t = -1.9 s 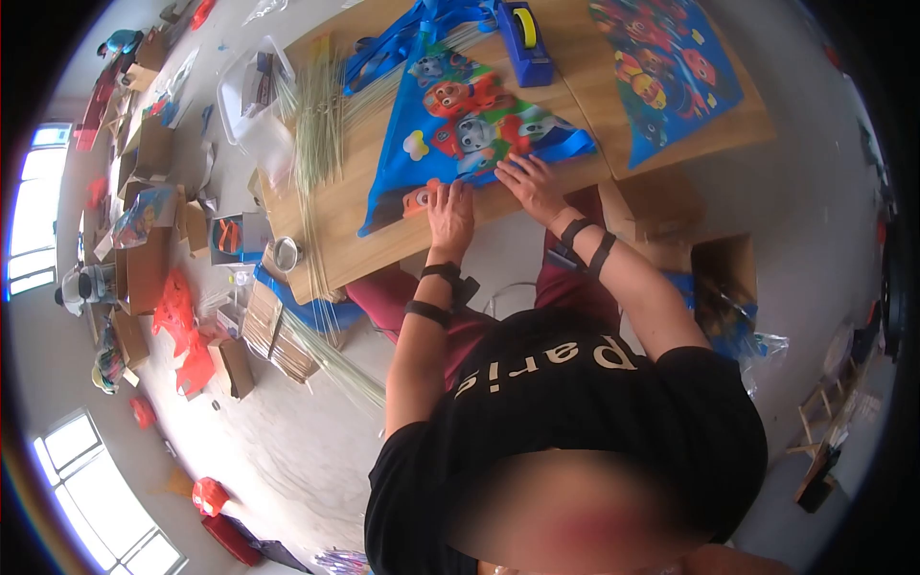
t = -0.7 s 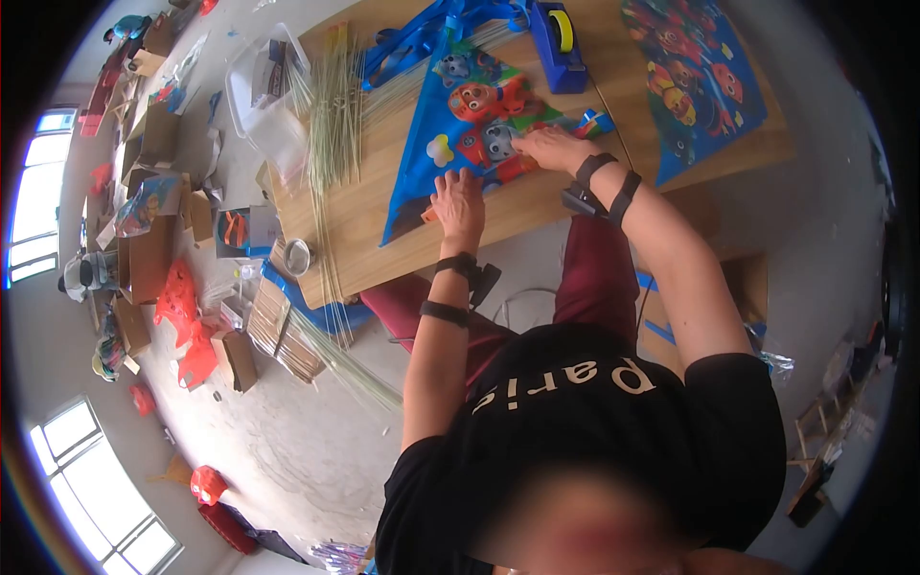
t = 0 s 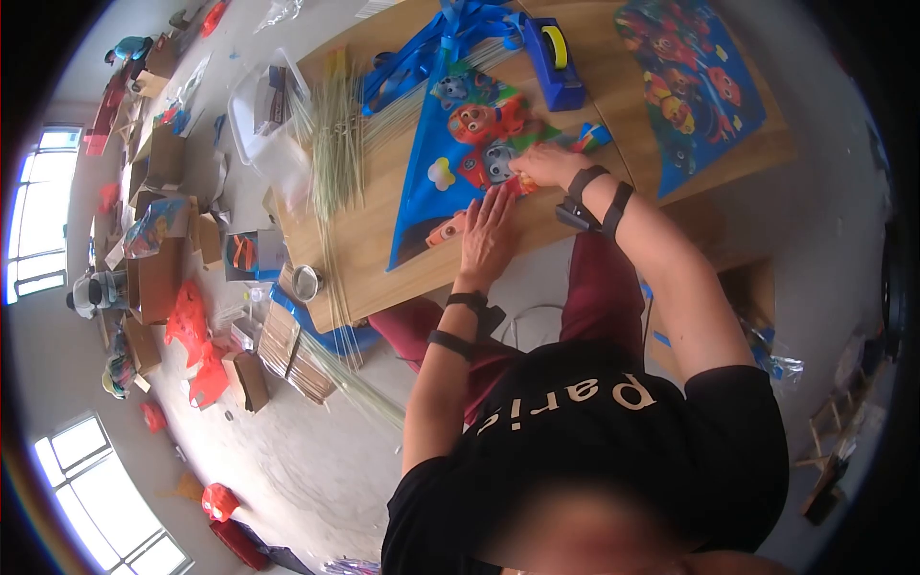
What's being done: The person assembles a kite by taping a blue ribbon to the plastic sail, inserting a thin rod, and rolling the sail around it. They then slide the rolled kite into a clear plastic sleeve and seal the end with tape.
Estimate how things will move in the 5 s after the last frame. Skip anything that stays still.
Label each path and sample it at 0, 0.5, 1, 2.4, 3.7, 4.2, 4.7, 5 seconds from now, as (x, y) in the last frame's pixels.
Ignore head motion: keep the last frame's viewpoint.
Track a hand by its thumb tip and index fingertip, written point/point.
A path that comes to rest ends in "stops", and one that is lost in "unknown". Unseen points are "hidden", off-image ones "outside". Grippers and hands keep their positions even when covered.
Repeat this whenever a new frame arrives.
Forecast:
blue cartoon-print kite sail: (479, 147) (481, 147) (486, 152) hidden (464, 169) (479, 153) (489, 154) (487, 153)
thin pale rod: hidden hidden hidden (346, 336) (377, 434) (484, 209) (518, 182) (505, 187)
left hand: (515, 228)/(511, 192) (523, 231)/(511, 192) (521, 233)/(515, 194) (369, 368)/(354, 364) (429, 488)/(434, 489) (412, 346)/(410, 339) (441, 232)/(441, 230) (440, 231)/(441, 229)
right hand: (525, 173)/(524, 171) (565, 150)/(570, 147) (509, 231)/(505, 192) unknown

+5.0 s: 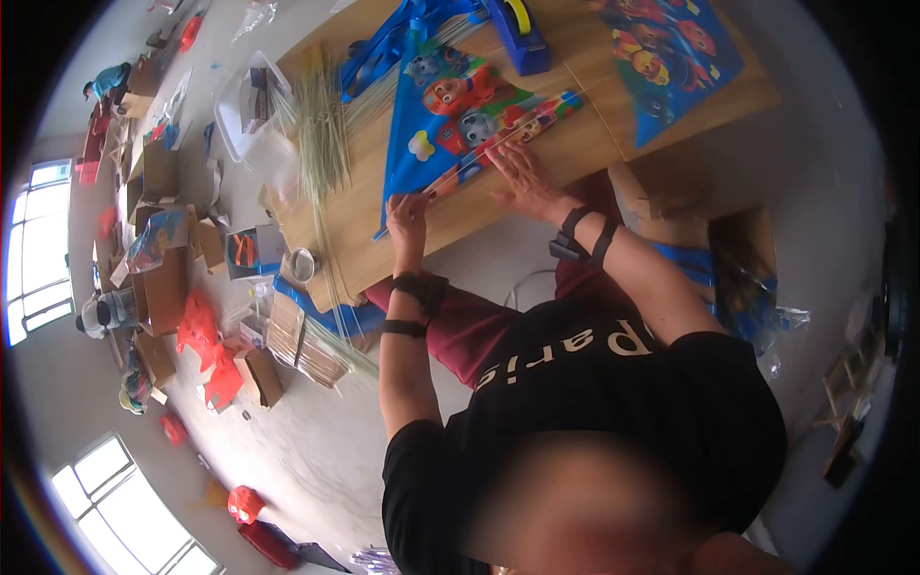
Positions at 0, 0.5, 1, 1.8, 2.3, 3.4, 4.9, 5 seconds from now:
left hand: (424, 198)/(425, 196) (425, 202)/(424, 196) (468, 203)/(460, 177) (470, 206)/(457, 178) stops
right hand: (494, 192)/(490, 150) (494, 191)/(489, 151) (495, 189)/(486, 152) (495, 190)/(487, 153) (541, 61)/(546, 52) (540, 39)/(541, 44) (467, 162)/(468, 166) (466, 162)/(468, 166)

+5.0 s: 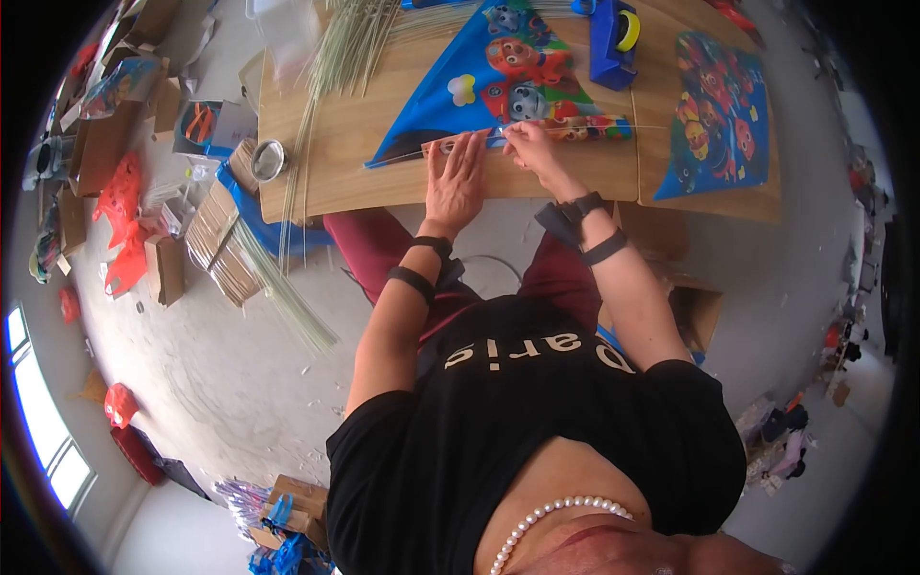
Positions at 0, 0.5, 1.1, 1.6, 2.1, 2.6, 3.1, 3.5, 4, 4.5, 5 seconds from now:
blue cartoon-print kite sail: (506, 89) (505, 89) (506, 90) (506, 90) (505, 91) (506, 90) (515, 86) (520, 85) (493, 102) (497, 98) (503, 108)
thin pale rod: (513, 134) (513, 135) (512, 135) (511, 136) (512, 137) (513, 137) (538, 132) (537, 132) (514, 150) (519, 145) (524, 144)
left hand: (481, 174)/(483, 142) (480, 176)/(483, 142) (480, 176)/(482, 143) (478, 176)/(481, 144) (478, 177)/(481, 142) (478, 176)/(482, 143) (422, 109)/(404, 90) (433, 108)/(424, 104) (379, 161)/(369, 148) (407, 117)/(402, 110) (421, 123)/(419, 119)
right hand: (504, 131)/(501, 135) (500, 134)/(502, 135) (498, 140)/(504, 133) (499, 142)/(504, 128) (505, 140)/(509, 130) (497, 166)/(495, 134) (500, 166)/(499, 133) (496, 171)/(498, 138) (474, 199)/(479, 159) stops

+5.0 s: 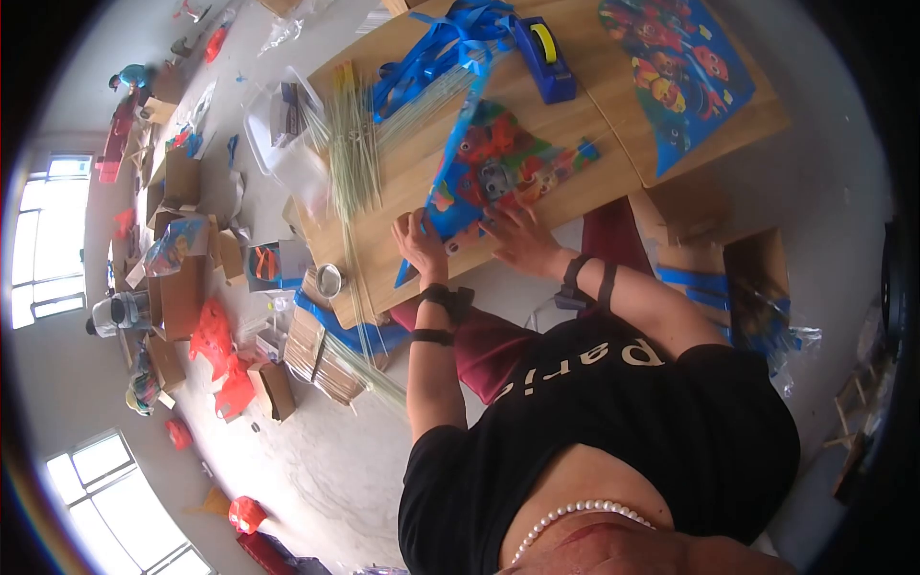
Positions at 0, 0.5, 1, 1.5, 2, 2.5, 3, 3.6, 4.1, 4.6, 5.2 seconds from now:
left hand: (427, 215)/(423, 212) (446, 243)/(447, 220) (439, 252)/(446, 226) (405, 275)/(410, 267) (423, 273)/(420, 258) (414, 272)/(412, 264) (412, 267)/(412, 262) (407, 267)/(410, 261) (410, 267)/(411, 258) (421, 264)/(416, 248) (496, 207)/(484, 191)

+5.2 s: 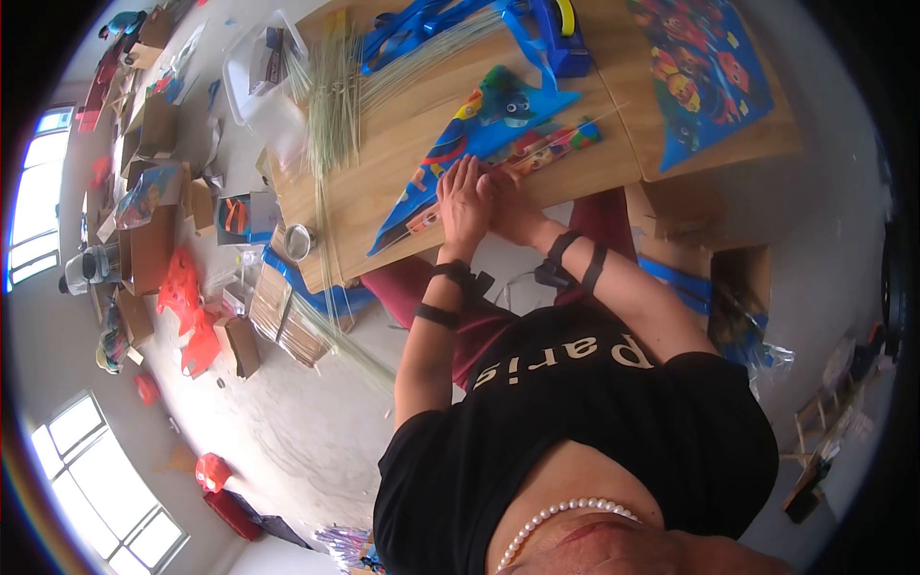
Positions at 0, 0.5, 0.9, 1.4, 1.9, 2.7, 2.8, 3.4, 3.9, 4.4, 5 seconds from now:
thin pale rod: (505, 161) (505, 161) (502, 161) (500, 162) (498, 164) (492, 174) stops
blue ribbon tail: (528, 45) (528, 45) (528, 49) (519, 44) (556, 23) (520, 63) (490, 31) (474, 141) (478, 139) (482, 139) (497, 125)
right hand: (478, 214)/(468, 183) (546, 103)/(550, 93) (539, 88)/(549, 82) (530, 80)/(526, 78) outside (461, 0)/outside (424, 73)/(417, 64) (393, 179)/(384, 174) (389, 182)/(380, 176) (393, 197)/(382, 189) (454, 116)/(445, 109)

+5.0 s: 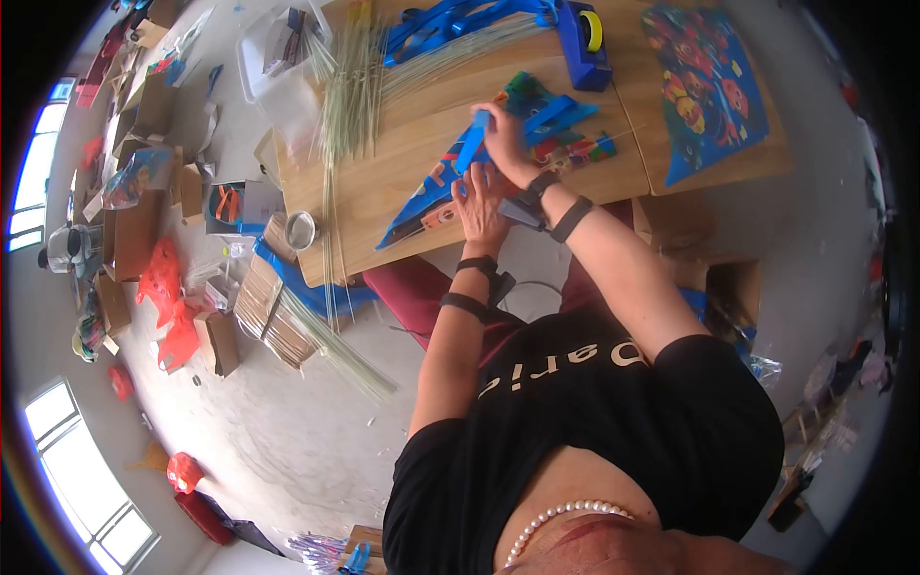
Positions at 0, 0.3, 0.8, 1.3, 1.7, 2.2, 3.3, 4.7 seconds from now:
blue cartoon-print kite sail: (489, 154) (490, 151) (496, 147) (488, 153) (489, 154) (493, 156) (505, 151) (490, 172)
blue ribbon tail: (526, 126) (503, 134) (515, 131) (517, 132) (520, 133) hidden hidden hidden
left hand: (510, 195)/(491, 164) (501, 190)/(488, 164) (500, 190)/(488, 163) (500, 187)/(488, 163) (408, 218)/(400, 199) (386, 231)/(391, 225) (476, 194)/(473, 163) (394, 248)/(389, 232)
right hand: (482, 115)/(474, 107) (505, 119)/(501, 113) (518, 123)/(512, 107) (502, 177)/(490, 152) (502, 177)/(492, 151) unknown

